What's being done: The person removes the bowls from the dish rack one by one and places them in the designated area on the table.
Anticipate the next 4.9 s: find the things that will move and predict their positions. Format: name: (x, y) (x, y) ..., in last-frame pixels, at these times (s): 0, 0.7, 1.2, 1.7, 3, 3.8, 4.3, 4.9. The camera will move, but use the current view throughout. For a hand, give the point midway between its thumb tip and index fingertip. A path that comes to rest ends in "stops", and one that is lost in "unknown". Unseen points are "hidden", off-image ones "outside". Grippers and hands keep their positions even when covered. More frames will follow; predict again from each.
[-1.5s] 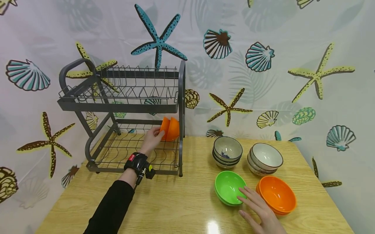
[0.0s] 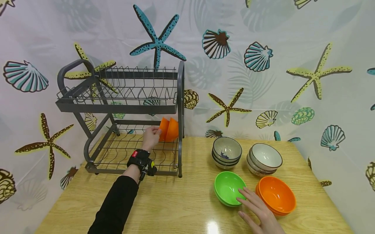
orange plastic bowl: (165, 129) (161, 130) (158, 129) (157, 129) (162, 139) (175, 151) (186, 163) (198, 173)
left hand: (163, 128) (159, 128) (156, 128) (153, 129) (158, 144) (172, 160) (183, 173) (192, 185)
right hand: (236, 202) (236, 202) (236, 202) (237, 201) (239, 187) (235, 175) (227, 174) (215, 178)

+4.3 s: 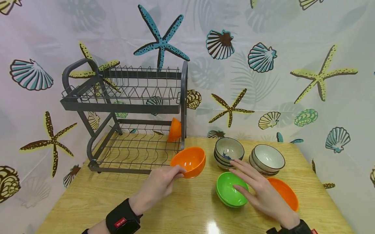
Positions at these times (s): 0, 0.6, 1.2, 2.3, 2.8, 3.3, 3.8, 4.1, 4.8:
orange plastic bowl: (189, 162) (201, 173) (205, 176) (234, 177) (250, 176) (267, 179) (278, 184) (281, 188) (280, 191)
left hand: (186, 172) (195, 185) (199, 189) (196, 180) (187, 174) (183, 172) (181, 172) stops
right hand: (230, 175) (218, 178) (211, 187) (240, 189) (252, 191) (269, 193) (278, 199) (276, 199) (275, 204)

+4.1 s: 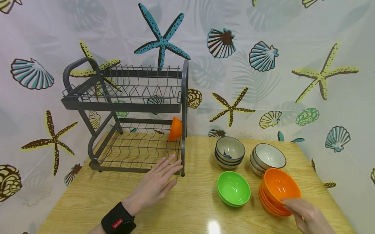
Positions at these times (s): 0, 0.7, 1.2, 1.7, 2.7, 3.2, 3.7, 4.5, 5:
left hand: (181, 171) (180, 172) (179, 167) (175, 153) (172, 134) (173, 129) stops
right hand: (276, 198) (276, 203) (275, 203) (269, 199) (254, 199) (251, 200) stops

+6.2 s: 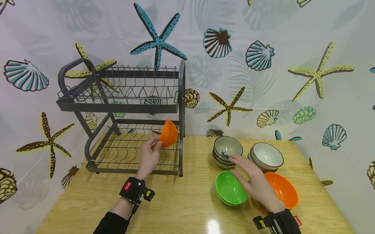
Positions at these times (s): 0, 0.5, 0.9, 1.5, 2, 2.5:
orange plastic bowl: (169, 134) (166, 137) (177, 147) (195, 161) (216, 165) (253, 172)
left hand: (165, 139) (166, 150) (174, 162) (191, 174) (194, 171) (182, 169)
right hand: (229, 163) (213, 151) (205, 144) (205, 153) (225, 157) (258, 163)

